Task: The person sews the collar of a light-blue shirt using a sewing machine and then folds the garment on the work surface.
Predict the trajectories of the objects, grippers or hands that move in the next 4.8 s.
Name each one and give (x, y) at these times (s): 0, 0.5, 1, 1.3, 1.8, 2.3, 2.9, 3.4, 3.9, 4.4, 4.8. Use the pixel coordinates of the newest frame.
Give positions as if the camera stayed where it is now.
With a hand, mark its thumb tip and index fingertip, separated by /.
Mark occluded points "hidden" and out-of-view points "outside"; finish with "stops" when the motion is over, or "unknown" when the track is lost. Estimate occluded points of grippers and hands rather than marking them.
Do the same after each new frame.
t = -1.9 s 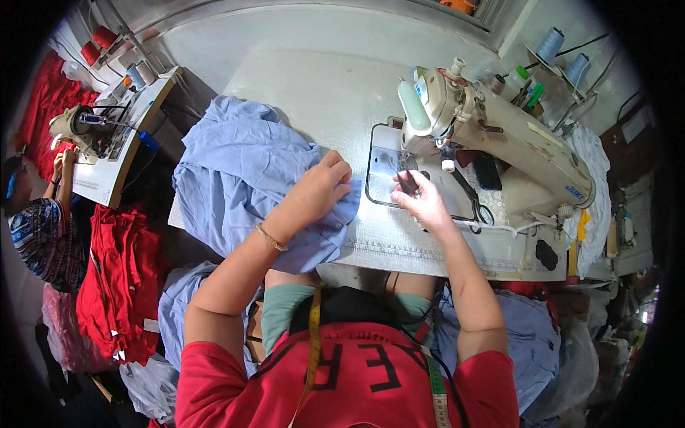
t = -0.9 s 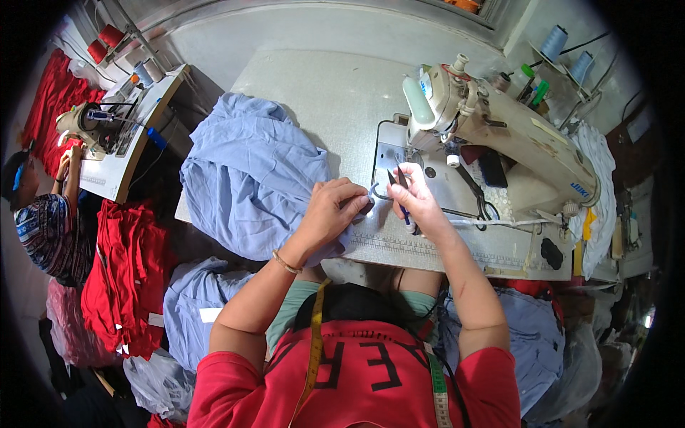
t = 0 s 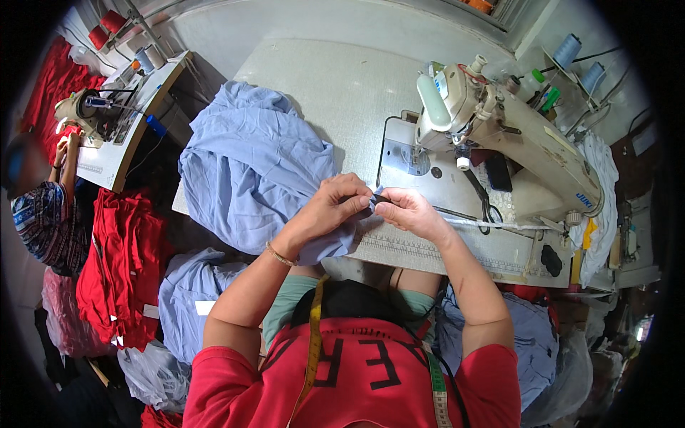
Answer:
thread snips with blue handle: (385, 203) (383, 206) (382, 210) (380, 210) (392, 209) (389, 219) (387, 219) (393, 226) (393, 225) (376, 206) (374, 204)
right hand: (377, 208)/(378, 217) (378, 212)/(375, 218) (379, 212)/(380, 227) (376, 214)/(379, 228) (389, 204)/(383, 197) (373, 205)/(365, 210) stops

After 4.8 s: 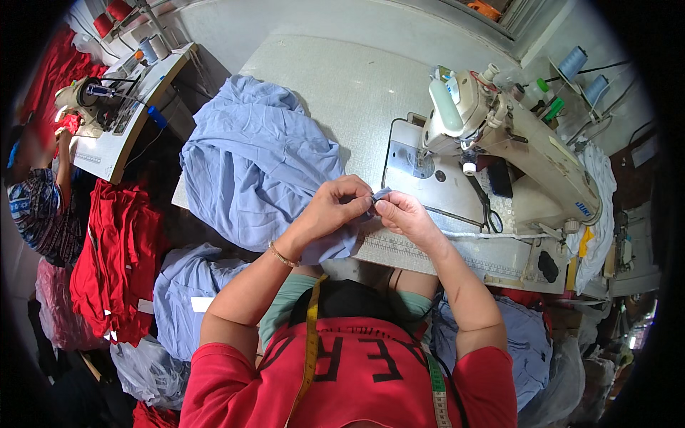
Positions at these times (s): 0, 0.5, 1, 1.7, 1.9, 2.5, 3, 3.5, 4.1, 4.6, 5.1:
light-blue shirt: (260, 165) (261, 167) (269, 164) (306, 157) (304, 157) (315, 148) (307, 157) (295, 139) stops
thread snips with blue handle: (380, 205) (433, 178) (460, 198) stops
left hand: (370, 203)/(367, 206) (369, 203)/(367, 203) (366, 119)/(364, 117) (367, 80)/(362, 75) (370, 137)/(372, 106) (278, 114)/(288, 92) (411, 303)/(427, 283) (393, 158)/(392, 134) (372, 254)/(376, 237) (379, 221)/(388, 212) (381, 222)/(388, 216)
right hand: (379, 203)/(373, 212) (425, 182)/(424, 178) (387, 215)/(384, 192) (398, 209)/(386, 186) (408, 202)/(398, 187) (397, 213)/(383, 200) (423, 191)/(421, 185) (394, 204)/(390, 200) (403, 202)/(399, 190) (399, 222)/(398, 212) (398, 227)/(403, 222)

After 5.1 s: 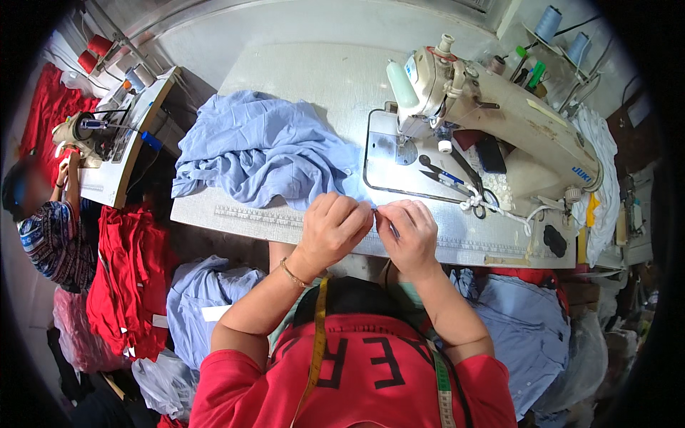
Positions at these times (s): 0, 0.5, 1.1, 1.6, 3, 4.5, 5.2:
light-blue shirt: (268, 150) (267, 151) (260, 150) (258, 150) (270, 148) (280, 140) (279, 139)
left hand: (364, 213)/(368, 206) (359, 217)/(362, 203) (351, 202)/(352, 199) (347, 195)/(343, 185) (380, 180)/(384, 172) (374, 185)/(391, 177) (383, 183)/(390, 177)
right hand: (381, 217)/(383, 211) (371, 219)/(372, 210) (373, 208)/(367, 187) (356, 198)/(352, 193) (402, 177)/(399, 169) (419, 192)/(405, 183) (415, 192)/(404, 184)

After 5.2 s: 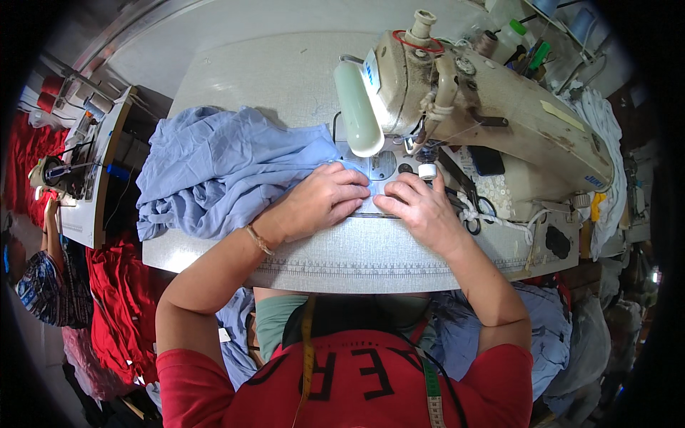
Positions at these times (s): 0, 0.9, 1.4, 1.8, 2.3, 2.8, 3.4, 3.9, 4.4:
light-blue shirt: (229, 169) (226, 163) stops
left hand: (357, 205)/(365, 195) (364, 179)/(368, 160) (364, 168)/(370, 148) (365, 164)/(371, 145) (366, 161)/(367, 145) (349, 175)/(366, 165) (352, 174)/(367, 165) (356, 177)/(368, 165) (379, 201)/(400, 169)
right hand: (396, 209)/(383, 201) (397, 194)/(384, 185) (400, 188)/(385, 178) (401, 185)/(386, 174) (402, 187)/(383, 174) (488, 205)/(481, 186) (520, 206)/(530, 190) (385, 164)/(387, 160) (393, 155)/(384, 152)

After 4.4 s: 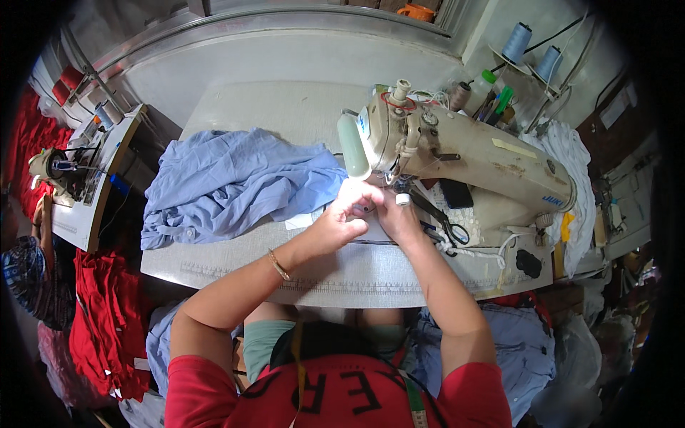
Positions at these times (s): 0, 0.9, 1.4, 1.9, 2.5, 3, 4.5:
left hand: (365, 228)/(383, 201) (341, 208)/(354, 201) (339, 207)/(353, 199) (335, 204)/(350, 197) (344, 204)/(357, 198) stops
right hand: (377, 193)/(369, 190) (492, 219)/(492, 214) (499, 239)/(512, 224) (517, 112)/(495, 72) (556, 198)/(563, 189) (502, 244)/(514, 223) (502, 249)/(503, 230)

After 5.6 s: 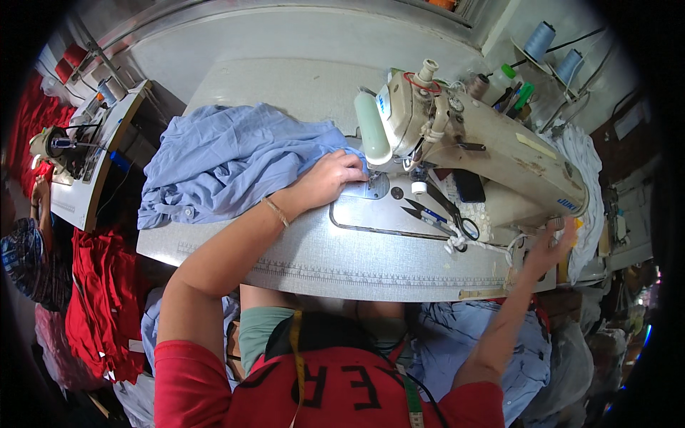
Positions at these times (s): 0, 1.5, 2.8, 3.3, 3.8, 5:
light-blue shirt: (236, 163) (234, 158) (221, 164) (216, 167) (212, 176) (210, 180)
thread snips with blue handle: (428, 214) (419, 202) (370, 198) (348, 198) (336, 234) (330, 261)
left hand: (351, 181)/(364, 178) (352, 148)/(350, 148) (323, 195)/(331, 187) (321, 208)/(319, 201) (319, 232)/(322, 224) (315, 245)/(319, 240)
right hand: (552, 225)/(565, 214) (428, 209)/(428, 200) (361, 203)/(371, 192) (336, 210)/(343, 179) (332, 224)/(331, 207) (333, 258)/(344, 266)

